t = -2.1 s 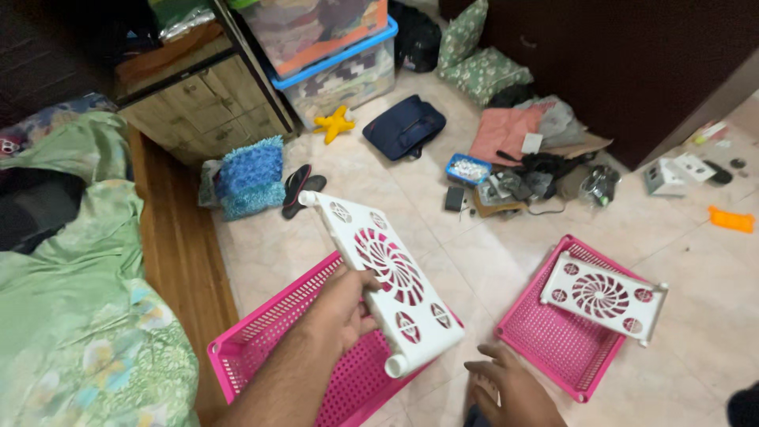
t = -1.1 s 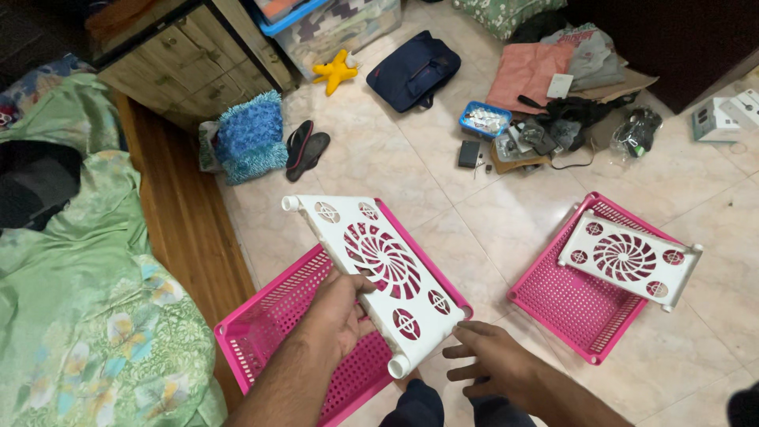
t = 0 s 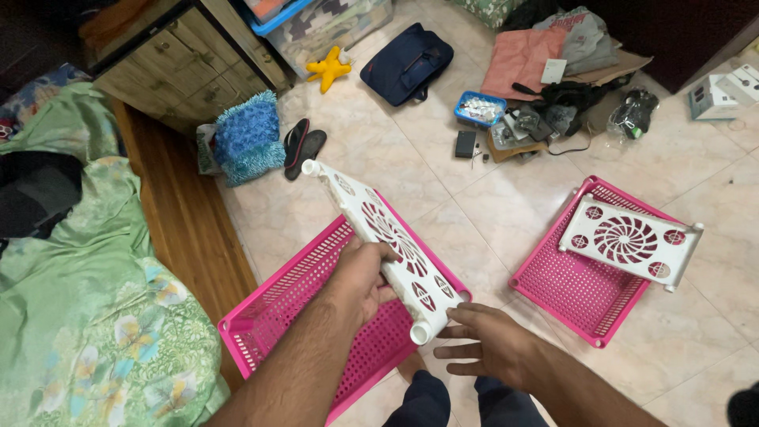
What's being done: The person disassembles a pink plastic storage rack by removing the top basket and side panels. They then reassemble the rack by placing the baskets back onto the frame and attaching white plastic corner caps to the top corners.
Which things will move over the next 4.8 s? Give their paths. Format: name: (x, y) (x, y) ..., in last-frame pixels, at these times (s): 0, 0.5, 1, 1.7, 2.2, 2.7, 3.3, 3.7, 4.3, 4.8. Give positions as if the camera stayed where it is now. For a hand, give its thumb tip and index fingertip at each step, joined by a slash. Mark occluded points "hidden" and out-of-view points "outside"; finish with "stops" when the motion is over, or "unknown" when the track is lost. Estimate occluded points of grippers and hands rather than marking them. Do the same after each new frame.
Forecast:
white plastic side panel: (389, 243) (387, 250) (389, 246) (387, 246) (387, 238) (388, 227) (382, 221) (377, 221) (377, 218) (372, 217)
left hand: (393, 253)/(390, 233) (393, 260)/(388, 238) (395, 255)/(390, 235) (394, 255)/(386, 235) (403, 237)/(397, 230) (399, 236)/(402, 229) (396, 227)/(396, 227) (398, 228)/(366, 213) (403, 218)/(345, 198) (410, 227)/(349, 188)
right hand: (453, 310)/(442, 318) (453, 312)/(445, 316) (455, 308)/(444, 310) (455, 307)/(446, 310) (464, 301)/(449, 307) (452, 297)/(438, 301) (450, 286)/(435, 287) (442, 287)/(429, 288) (444, 289)/(425, 291) (438, 294)/(422, 296)

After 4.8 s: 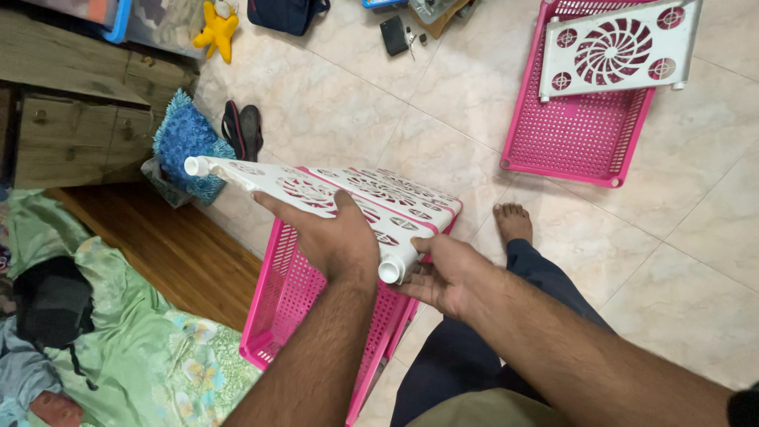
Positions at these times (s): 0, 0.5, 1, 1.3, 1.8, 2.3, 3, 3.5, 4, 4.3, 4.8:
white plastic side panel: (315, 198) (319, 195) (331, 185) (343, 184) (367, 139) stops
white plastic side panel: (613, 52) (613, 52) (613, 52) (613, 52) (613, 52) (613, 52) (626, 14) outside outside (642, 11) outside
left hand: (339, 199)/(250, 196) (348, 188)/(257, 193) (373, 171)/(271, 176) (386, 166)/(283, 174) (424, 82)/(329, 74) (674, 14)/outside (632, 37)/(598, 42) (636, 38)/(609, 45) (622, 22)/(596, 38) outside outside
right hand: (416, 240)/(404, 248) (417, 234)/(406, 245) (423, 221)/(414, 237) (479, 212)/(481, 231) (689, 144)/(657, 152) outside (703, 20)/(705, 15) outside outside (715, 32)/(735, 5) outside

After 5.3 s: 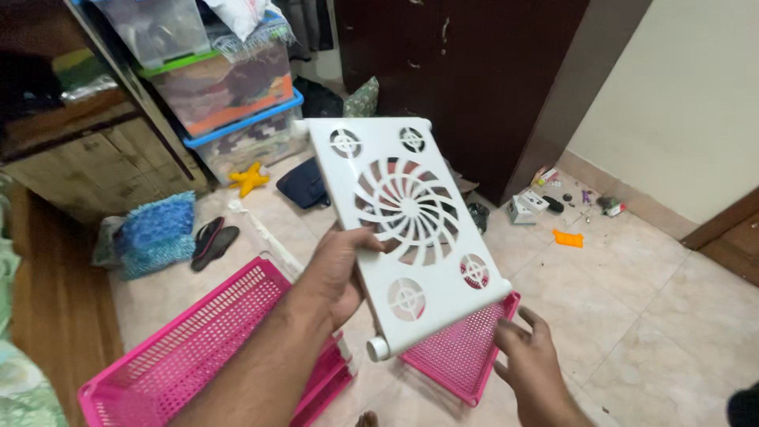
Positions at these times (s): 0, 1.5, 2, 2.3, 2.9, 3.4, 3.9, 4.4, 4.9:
white plastic side panel: (407, 216) (161, 414) (141, 407) outside outside (193, 396) (191, 405) (198, 406) (201, 411)
left hand: (380, 246)/(387, 217) outside/(88, 419) outside/(79, 416) outside outside/(65, 352) (23, 331)/(50, 323) (51, 328)/(73, 321) (54, 333)/(82, 321) (63, 337)/(81, 328)
right hand: (496, 320)/(520, 301) outside (210, 402)/(238, 360) (177, 389)/(192, 327) outside outside outside outside outside

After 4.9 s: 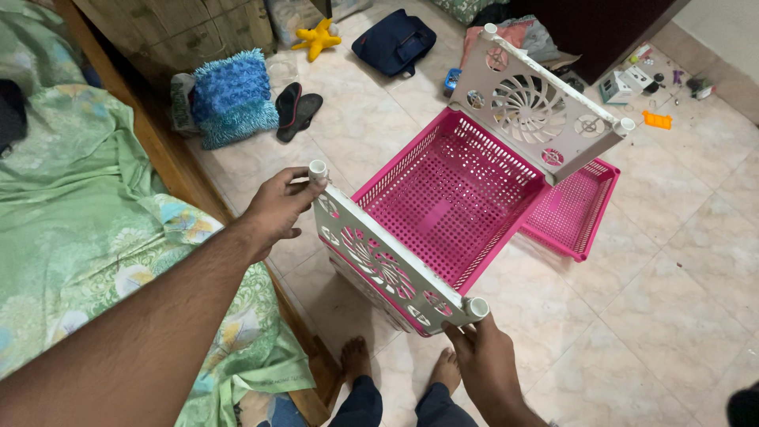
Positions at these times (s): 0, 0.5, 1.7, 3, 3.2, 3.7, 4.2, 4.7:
white plastic side panel: (382, 261) (383, 262) (389, 234) (395, 237) (394, 237) (400, 230) (399, 223) (401, 219)
left hand: (324, 179)/(312, 175) (330, 190)/(313, 177) (332, 173)/(330, 164) (345, 175)/(336, 167) (344, 177)/(333, 169) (360, 165)/(346, 158) (360, 167)/(346, 151) (363, 162)/(347, 145)
right hand: (447, 327)/(460, 313) (446, 327)/(458, 321) (471, 291)/(445, 283) (483, 292)/(453, 286) (485, 292)/(455, 288) (486, 284)/(456, 279) (481, 272)/(460, 267) (482, 273)/(467, 267)

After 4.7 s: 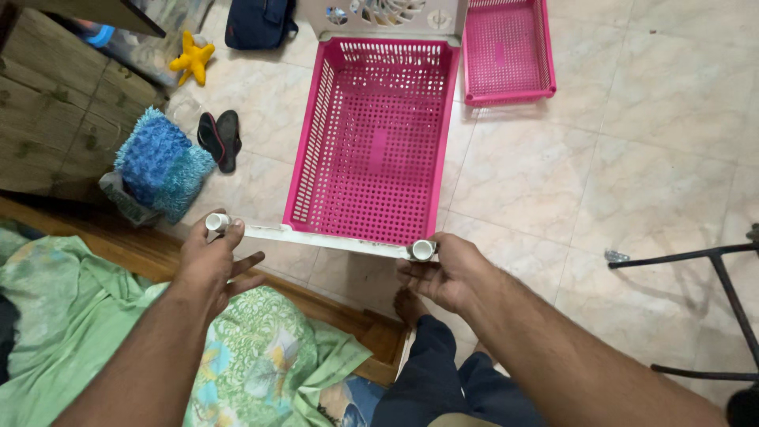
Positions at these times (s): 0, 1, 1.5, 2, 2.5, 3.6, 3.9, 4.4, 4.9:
white plastic side panel: (326, 241) (286, 272) (555, 206) stops
pink plastic basket: (506, 50) (506, 50) (506, 50) (506, 50) (506, 50) (521, 11) (522, 13) (498, 38) (514, 20)
left hand: (240, 227)/(223, 215) (211, 220)/(164, 239) (396, 88)/(374, 69) (549, 6)/(528, 4) outside outside outside outside (506, 12)/(504, 17)
right hand: (430, 242)/(412, 246) (562, 278)/(552, 276) (623, 195)/(606, 198) outside/(674, 5) outside outside outside outside outside

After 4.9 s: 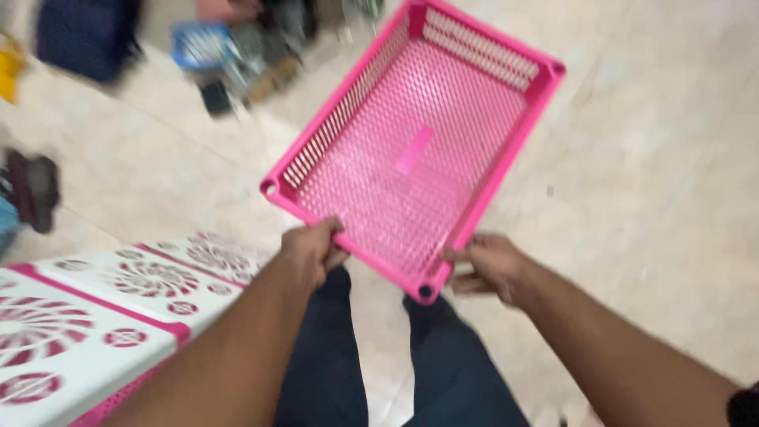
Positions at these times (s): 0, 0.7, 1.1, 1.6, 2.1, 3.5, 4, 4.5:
pink plastic basket: (414, 149) (527, 85) hidden outside outside outside outside outside

